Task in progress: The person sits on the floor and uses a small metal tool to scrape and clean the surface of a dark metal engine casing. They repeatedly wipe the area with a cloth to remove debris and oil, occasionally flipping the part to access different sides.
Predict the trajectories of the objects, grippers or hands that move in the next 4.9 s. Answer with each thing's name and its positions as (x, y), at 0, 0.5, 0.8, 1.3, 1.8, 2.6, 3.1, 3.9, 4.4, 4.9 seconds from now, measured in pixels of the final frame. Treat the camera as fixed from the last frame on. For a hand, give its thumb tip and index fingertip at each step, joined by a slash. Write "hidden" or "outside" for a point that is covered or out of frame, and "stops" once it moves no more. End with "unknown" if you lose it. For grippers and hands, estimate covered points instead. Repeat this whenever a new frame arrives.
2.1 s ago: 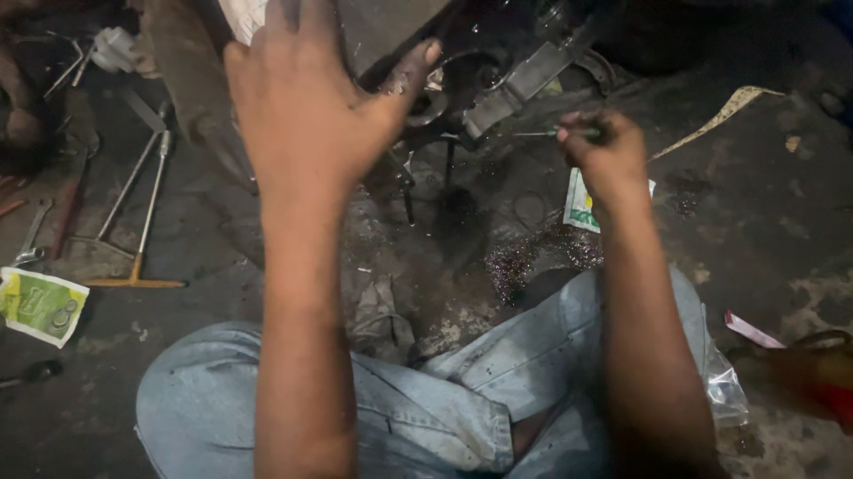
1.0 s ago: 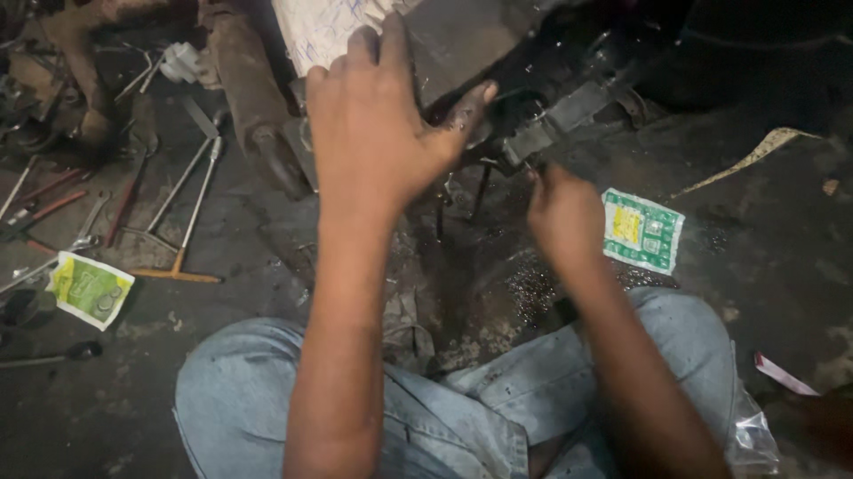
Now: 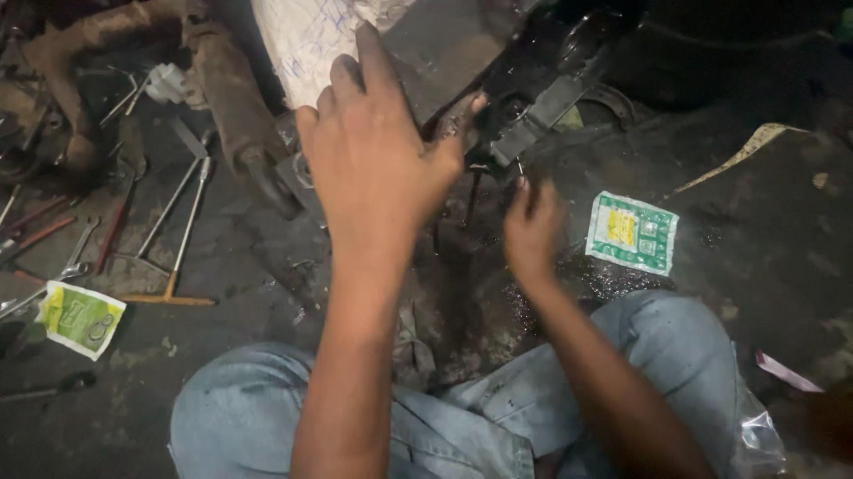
dark metal engine casing: (453, 93) (452, 102) (457, 106) (455, 113) (439, 110) (440, 102) (449, 107) (441, 110) (407, 109) (358, 92)
small green-handled screwdriver: (522, 180) (544, 172) (532, 183) (509, 204) (481, 228) (469, 226) (463, 225) hidden hidden (404, 242)
left hand: (477, 106)/(353, 25) (484, 121)/(377, 30) (483, 115)/(385, 28) (476, 112)/(407, 42) (458, 87)/(363, 39) (471, 108)/(358, 2) (473, 102)/(358, 0) (467, 100)/(349, 2) (411, 104)/(268, 39) (356, 96)/(218, 67)
right hand: (521, 184)/(542, 178) (545, 183)/(539, 164) (528, 177)/(534, 165) (535, 180)/(538, 168) (503, 242)/(495, 219) (459, 240)/(459, 211) (484, 229)/(464, 207) (423, 250)/(427, 242) (388, 251)/(366, 271) (404, 250)/(400, 270)

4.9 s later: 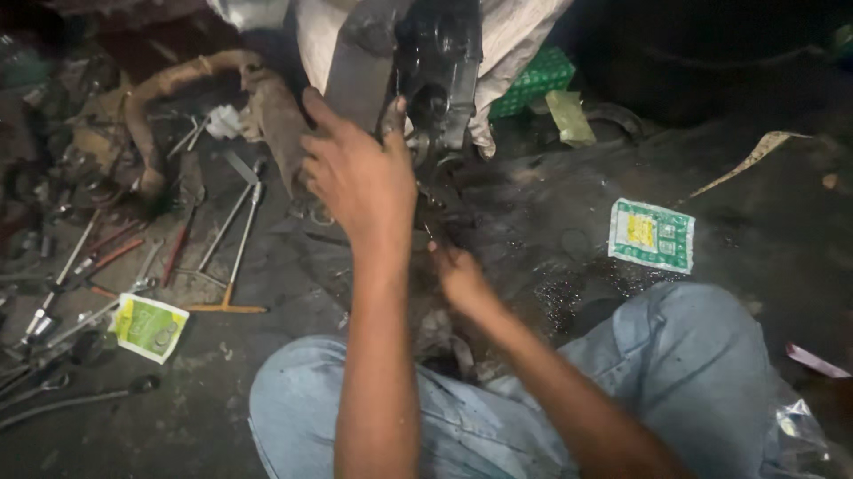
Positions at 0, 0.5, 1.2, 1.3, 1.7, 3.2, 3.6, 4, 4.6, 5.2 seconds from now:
dark metal engine casing: (400, 106) (433, 101) (444, 105) (446, 106) (460, 114) (405, 128) (378, 122) (396, 108) (443, 163) (450, 192)
small green-handled screwdriver: (432, 238) hidden hidden hidden hidden (491, 216) (560, 200) (595, 189) (594, 196) (594, 181)
left hand: (399, 109)/(302, 94) (436, 107)/(333, 71) (454, 99)/(357, 54) (458, 100)/(361, 56) (477, 124)/(387, 48) (423, 122)/(366, 88) (451, 130)/(421, 79) (400, 84)/(368, 38) (417, 161)/(389, 116) (400, 184)/(374, 167)
right hand: (433, 244)/(429, 263) (425, 243)/(412, 251) (469, 227)/(473, 249) (465, 219)/(466, 240) (465, 231)/(452, 240) (489, 220)/(491, 212) (552, 201)/(554, 197) (589, 196)/(591, 195) (588, 196)/(590, 198) (593, 179)/(596, 184)

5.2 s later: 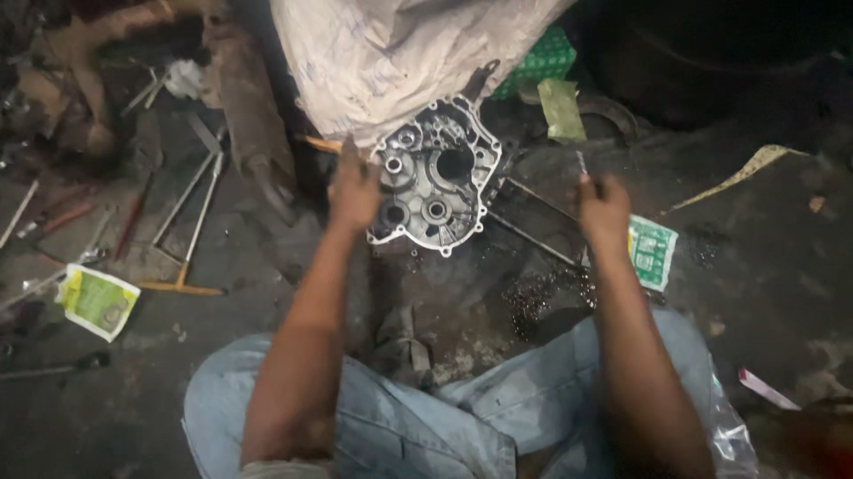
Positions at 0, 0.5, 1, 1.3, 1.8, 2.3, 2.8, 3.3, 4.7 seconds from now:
dark metal engine casing: (433, 173) (434, 161) (446, 151) (459, 147) (458, 108) (458, 112) (444, 138) (577, 228) (483, 99)
small green-handled screwdriver: (586, 176) (525, 174) (542, 157) hidden hidden hidden hidden hidden hidden
left hand: (378, 160)/(353, 139) (375, 133)/(375, 142) (388, 108)/(381, 126) (400, 116)/(392, 127) (402, 53)/(309, 7) (410, 37)/(400, 2) (393, 88)/(378, 27) (526, 82)/(537, 2) (494, 123)/outside
right hand: (586, 173)/(588, 179) (538, 165)/(550, 157) (556, 148)/(565, 143) (564, 145)/(567, 140) (550, 150)/(562, 132) (517, 158)/(518, 138) (491, 177)/(491, 163) (505, 230)/(505, 216) (502, 176)/(504, 164)

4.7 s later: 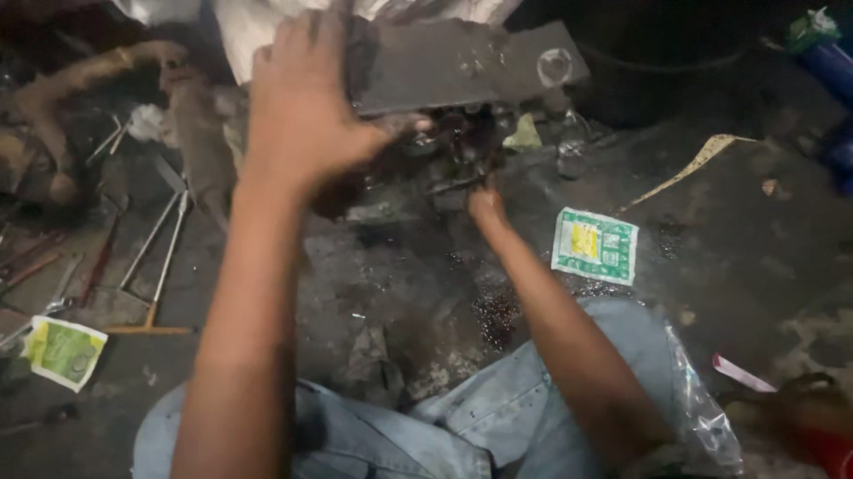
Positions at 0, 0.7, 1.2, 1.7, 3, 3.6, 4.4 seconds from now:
dark metal engine casing: (433, 113) (400, 110) (403, 122) (411, 121) (407, 126) (419, 134) (437, 140)
small green-handled screwdriver: hidden hidden (622, 87) (587, 105) (521, 114) (549, 118) (604, 128)
left hand: (423, 138)/outside (372, 147)/(271, 44) (383, 154)/(287, 57) (381, 160)/(297, 54) (393, 168)/(301, 65) (399, 172)/(315, 58) (419, 178)/(339, 46)
right hand: (469, 186)/(470, 174) (555, 135)/(557, 124) (619, 106)/(632, 72) (596, 127)/(596, 101) (540, 148)/(524, 105) (556, 122)/(567, 108) (594, 114)/(600, 119)

